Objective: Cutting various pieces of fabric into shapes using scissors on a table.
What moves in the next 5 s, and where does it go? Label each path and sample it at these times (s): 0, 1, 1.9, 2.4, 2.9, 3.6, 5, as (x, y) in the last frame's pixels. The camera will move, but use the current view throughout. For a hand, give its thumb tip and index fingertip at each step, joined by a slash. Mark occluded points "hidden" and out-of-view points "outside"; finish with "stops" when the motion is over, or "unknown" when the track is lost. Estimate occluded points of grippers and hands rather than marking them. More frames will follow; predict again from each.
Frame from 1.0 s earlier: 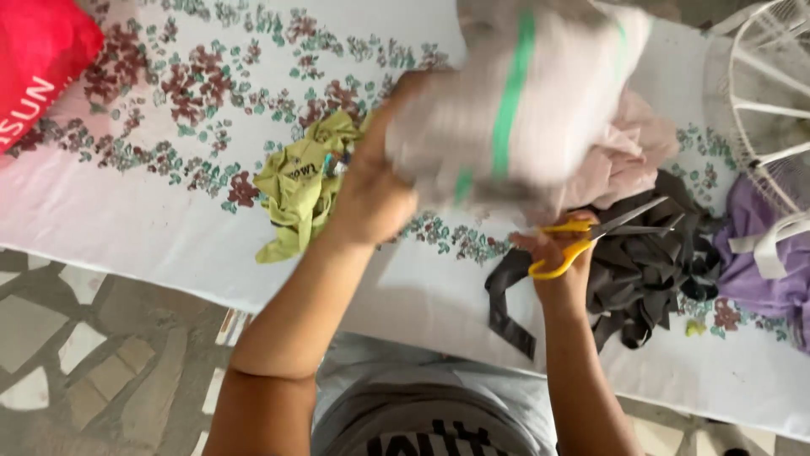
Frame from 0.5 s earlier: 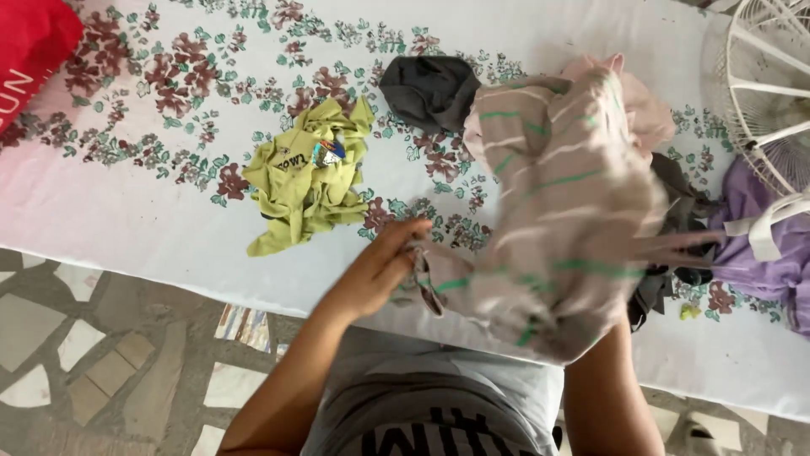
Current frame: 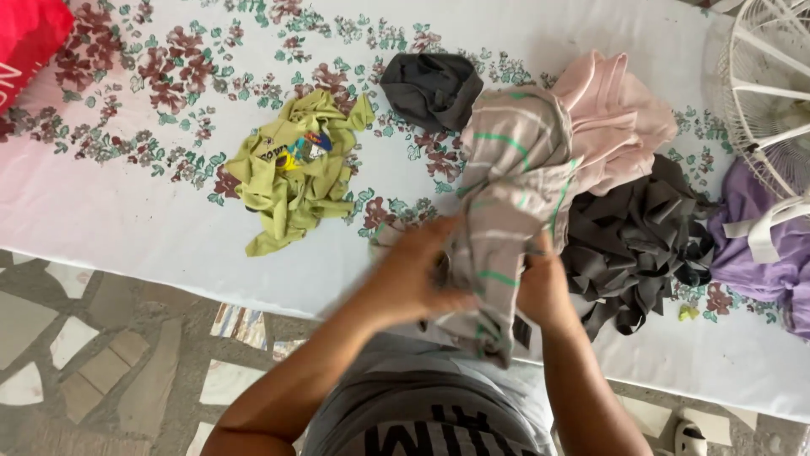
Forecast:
gray garment with green and white stripes: (509, 215) (413, 297) (405, 252) (431, 233) (413, 227) (404, 250) (386, 199)
yellow-handled scissors: hidden (564, 171) (587, 234) (645, 154) (599, 248) (567, 226) (588, 165)
left hand: (458, 291)/(457, 212) (332, 257)/(381, 236) (315, 211)/(344, 191) (304, 146)/(305, 141) (422, 299)/(428, 277) (411, 172)/(416, 159) (486, 305)/(487, 297)
right hand: (484, 266)/(503, 244) (539, 167)/(575, 138) (572, 236)/(574, 199) (604, 182)/(627, 145) (556, 264)/(571, 239) (564, 237)/(576, 205) (529, 244)/(527, 231)

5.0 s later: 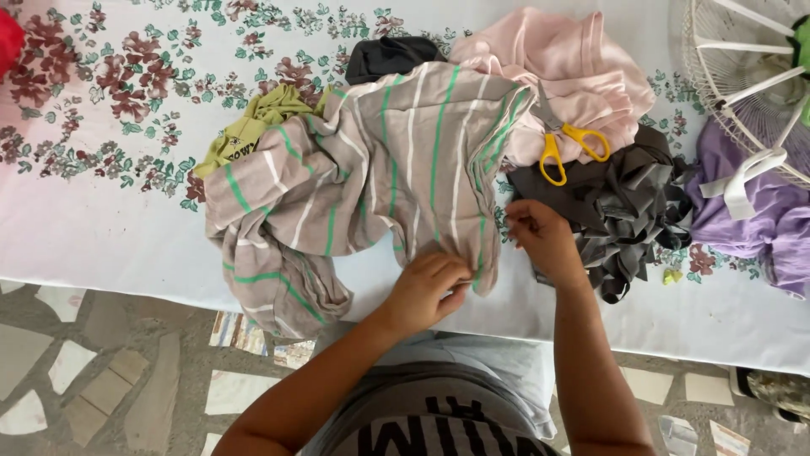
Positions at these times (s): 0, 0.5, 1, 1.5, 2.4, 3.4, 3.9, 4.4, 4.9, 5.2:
gray garment with green and white stripes: (361, 190) (358, 195) (359, 197) (367, 197) (366, 211) (367, 226) (360, 235) stops
left hand: (470, 287)/(470, 279) (452, 297)/(451, 289) (463, 260)/(459, 204) (439, 263)/(429, 204) (488, 330)/(483, 322) (431, 150)/(442, 117) (441, 199)/(426, 187) (454, 239)/(463, 225) (461, 210)/(461, 196) (447, 206)/(451, 200)
right hand: (511, 224)/(508, 210) (464, 217)/(474, 210) (472, 221)/(485, 211) (519, 206)/(524, 208) (506, 201)/(508, 193) (520, 208)/(527, 203) (493, 209)/(502, 190) (503, 260)/(526, 258) (502, 232)/(512, 230) (503, 249)/(500, 199)

